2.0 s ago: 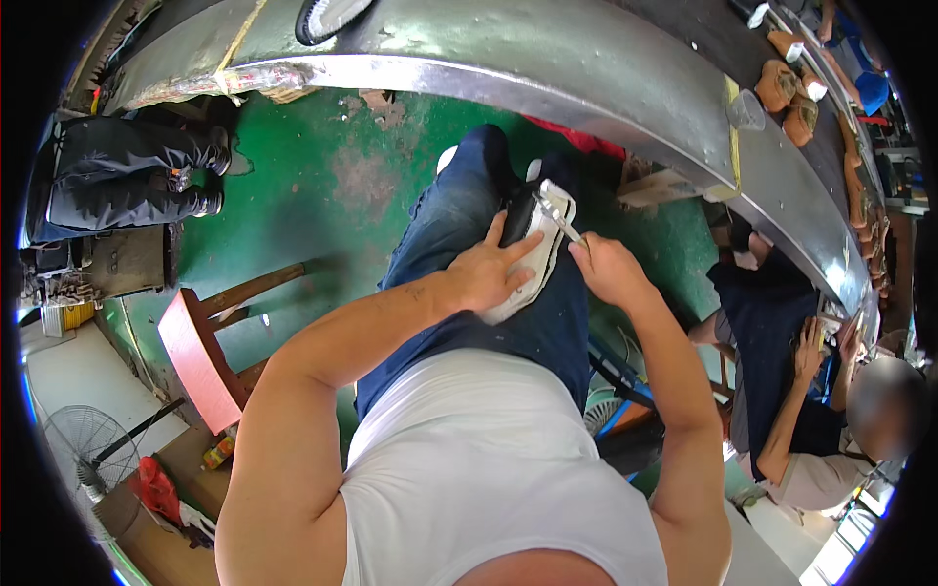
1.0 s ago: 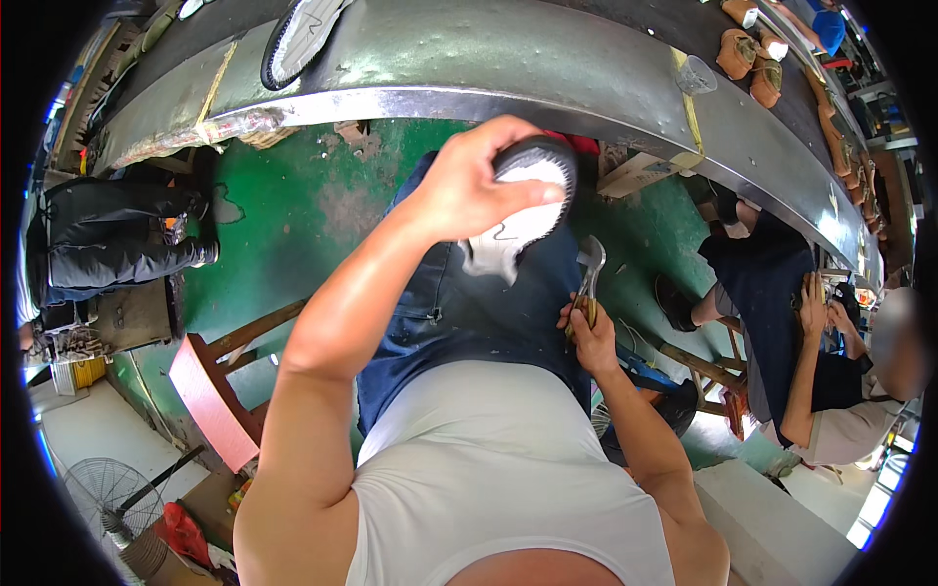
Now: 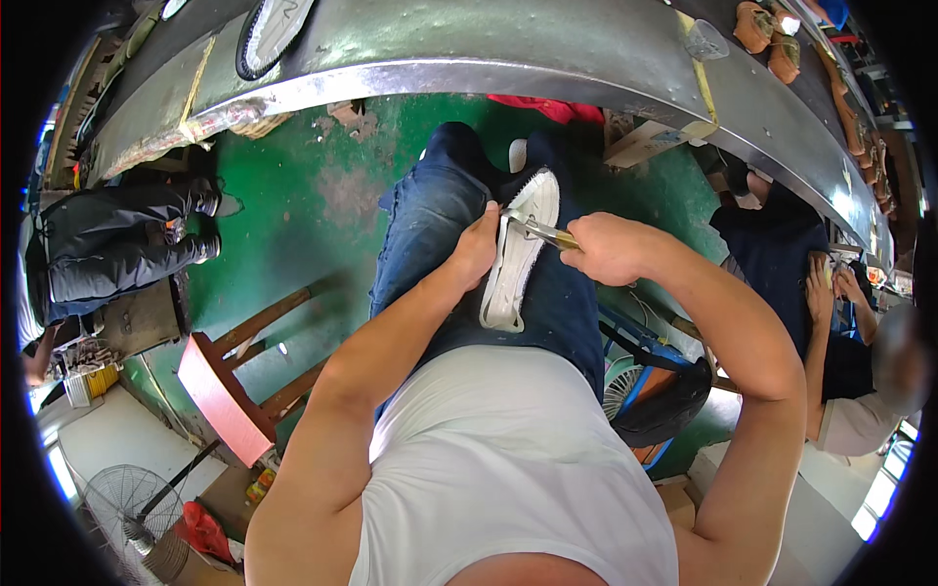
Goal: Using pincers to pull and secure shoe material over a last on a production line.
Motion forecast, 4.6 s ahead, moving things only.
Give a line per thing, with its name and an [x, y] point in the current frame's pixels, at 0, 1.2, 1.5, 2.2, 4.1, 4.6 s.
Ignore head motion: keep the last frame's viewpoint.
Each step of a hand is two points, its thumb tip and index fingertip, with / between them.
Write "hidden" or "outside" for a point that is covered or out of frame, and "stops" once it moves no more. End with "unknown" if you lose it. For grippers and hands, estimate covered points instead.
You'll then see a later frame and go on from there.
metal lasting pincers: [548, 233] [592, 259] [572, 232] [564, 235] [526, 286] [533, 284]
left hand: [490, 203]/[511, 213] [524, 210]/[520, 205] [529, 212]/[524, 207] [528, 214]/[522, 205] [518, 222]/[521, 213] [529, 245]/[520, 223]
right hand: [569, 259]/[584, 256] [598, 292]/[590, 292] [589, 259]/[580, 262] [569, 258]/[576, 271] [535, 307]/[541, 299] [578, 308]/[575, 292]

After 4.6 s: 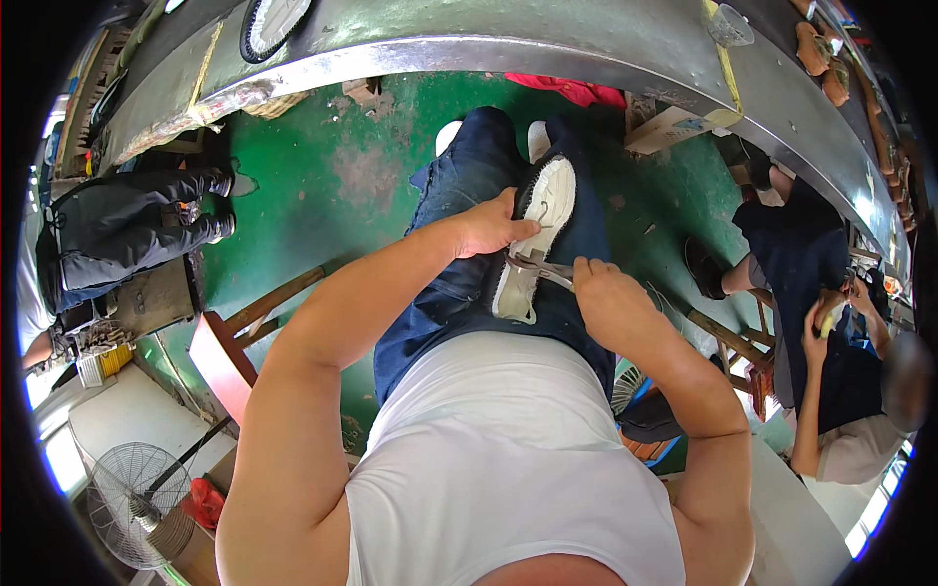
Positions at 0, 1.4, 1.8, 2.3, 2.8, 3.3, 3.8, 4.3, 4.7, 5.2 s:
metal lasting pincers: [545, 270] [572, 315] [593, 271] [582, 252] [586, 245] [589, 250] [523, 235] [503, 219] [504, 218] [517, 191]
black shoe with white insole marked 2: [533, 237] [528, 235] [492, 234] outside outside stops
black shoe with white insole marked 2: [274, 23] [274, 23] [274, 23] [274, 23] outside [429, 193] [475, 246] [469, 246] [474, 242] [486, 238]
left hand: [542, 229]/[534, 206] [524, 288]/[494, 225] [468, 256]/[467, 222] outside outside [401, 132]/[397, 95] [464, 199]/[462, 153] [446, 192]/[445, 160] [455, 189]/[454, 160] [473, 183]/[472, 151]
right hand: [590, 296]/[588, 279] [589, 336]/[599, 331] [587, 284]/[583, 299] [589, 256]/[571, 275] [593, 249]/[574, 272] [581, 275]/[576, 275] [525, 283]/[511, 269] [515, 248]/[517, 228] [529, 251]/[532, 230] [523, 220]/[532, 236]

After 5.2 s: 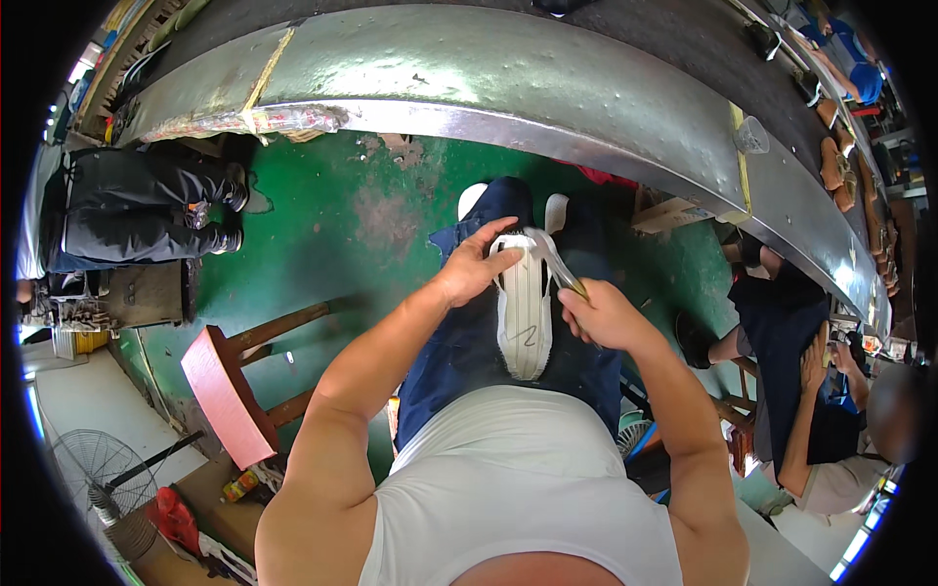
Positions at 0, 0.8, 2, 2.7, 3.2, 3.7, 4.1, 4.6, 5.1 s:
metal lasting pincers: [560, 268] [638, 293] [571, 337] [561, 333] [583, 287] [585, 268] [569, 305] [627, 319] [602, 322]
black shoe with white insole marked 2: [522, 305] [542, 304] [565, 301] [558, 295] [561, 294] [556, 296] [555, 294] [581, 262] [553, 305]
left hand: [522, 255]/[521, 224] [540, 260]/[527, 259] [546, 353]/[541, 288] [516, 280]/[533, 282] [548, 294]/[547, 260] [559, 302]/[566, 264] [544, 319]/[525, 277] [591, 266]/[591, 180] [545, 254]/[556, 269]
right hand: [564, 294]/[567, 308] [622, 307]/[615, 308] [596, 350]/[593, 336] [575, 359]/[582, 344] [595, 317]/[604, 298] [593, 281]/[603, 284] [579, 322]/[588, 320] [613, 343]/[609, 335] [613, 356]/[613, 325]

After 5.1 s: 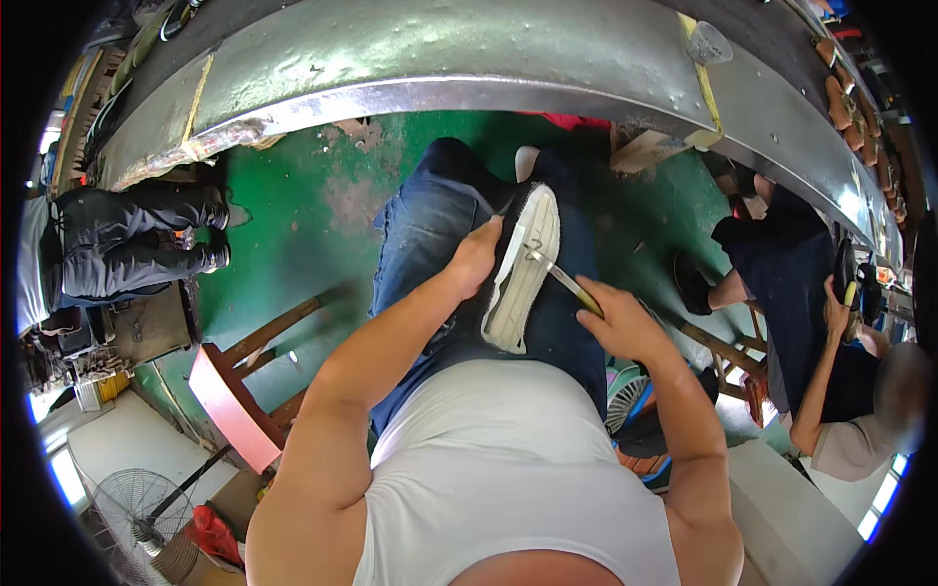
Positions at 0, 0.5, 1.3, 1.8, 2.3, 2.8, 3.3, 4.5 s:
metal lasting pincers: [566, 280] [534, 272] [546, 228] [538, 302] [542, 341] [569, 284] [584, 290] [553, 305]
black shoe with white insole marked 2: [519, 267] [512, 267] [516, 269] [514, 273] [520, 269] [526, 262] [489, 182] outside
left hand: [496, 215]/[516, 229] [506, 229]/[502, 224] [538, 244]/[515, 230] [533, 243]/[512, 231] [522, 276]/[497, 231] [526, 311]/[485, 250] [423, 192]/[491, 168] outside
right hand: [583, 316]/[580, 281] [534, 304]/[537, 302] [568, 254]/[577, 271] [562, 328]/[563, 304] [577, 352]/[576, 341] [577, 324]/[581, 331] [579, 311]/[575, 320] [563, 332]/[578, 312]

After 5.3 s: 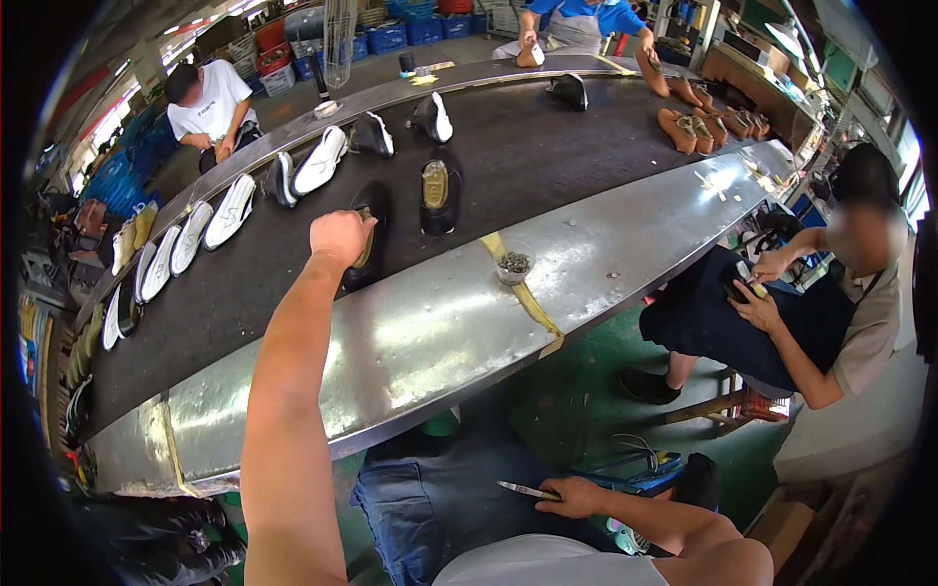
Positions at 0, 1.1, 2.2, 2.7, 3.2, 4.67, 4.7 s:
metal lasting pincers: [529, 491] [561, 432] [388, 315] [437, 156] [391, 259] [488, 498] [495, 495]
black shoe with white insole marked 2: [365, 231] [386, 218] stops
black shoe with white insole marked S: [230, 211] [230, 211] [230, 211] [230, 211] [244, 206] [223, 427] [236, 437]
left hand: [371, 224]/[350, 226] [342, 507]/[341, 509] [319, 533]/[303, 514] [243, 326]/[237, 321] [243, 216]/[224, 232] [240, 427]/[210, 418] [257, 446]/[225, 430]
right hand: [537, 507]/[544, 493] [551, 455]/[555, 453] [425, 311]/[408, 301] [407, 201]/[421, 186] [405, 269]/[397, 240] [496, 522]/[499, 506] [498, 518]/[502, 503]

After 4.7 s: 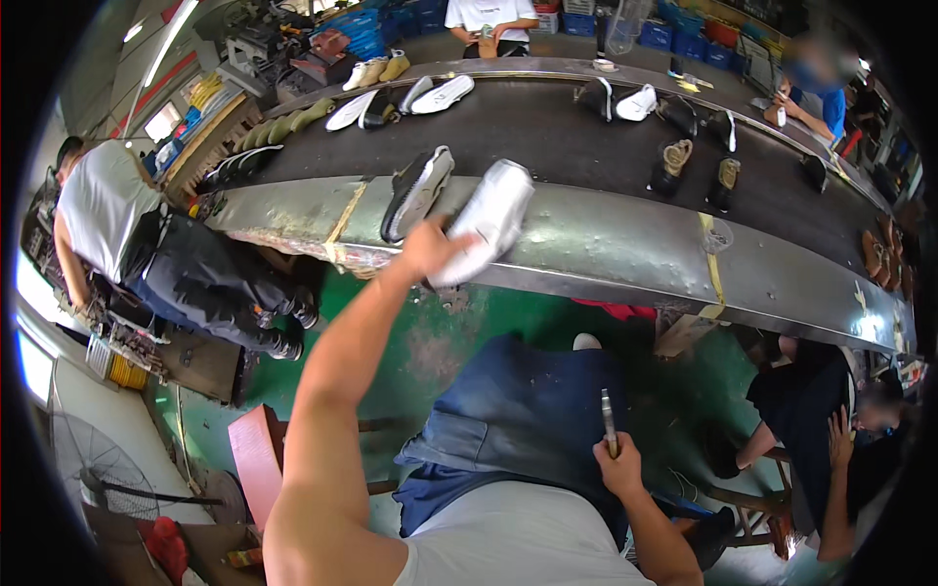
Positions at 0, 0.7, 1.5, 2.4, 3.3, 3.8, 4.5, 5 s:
metal lasting pincers: [610, 425] [651, 393] [616, 429] [591, 411] [585, 412] [644, 386] [623, 427] [657, 436]
black shoe with white insole marked S: [485, 221] [576, 440] [585, 416] [561, 417] [557, 417] [582, 429] [591, 420] [607, 422]
left hand: [474, 249]/[442, 227] [591, 415]/[578, 411] [582, 383]/[580, 349] [559, 381]/[557, 350] [552, 384]/[552, 362] [576, 455]/[578, 396] [567, 422]/[568, 413] [580, 462]/[581, 411]
right hand: [596, 446]/[607, 438] [624, 427]/[636, 413] [613, 459]/[604, 450] [592, 436]/[580, 438] [600, 435]/[607, 428] [619, 419]/[616, 404] [607, 421]/[610, 428] [644, 461]/[648, 450]

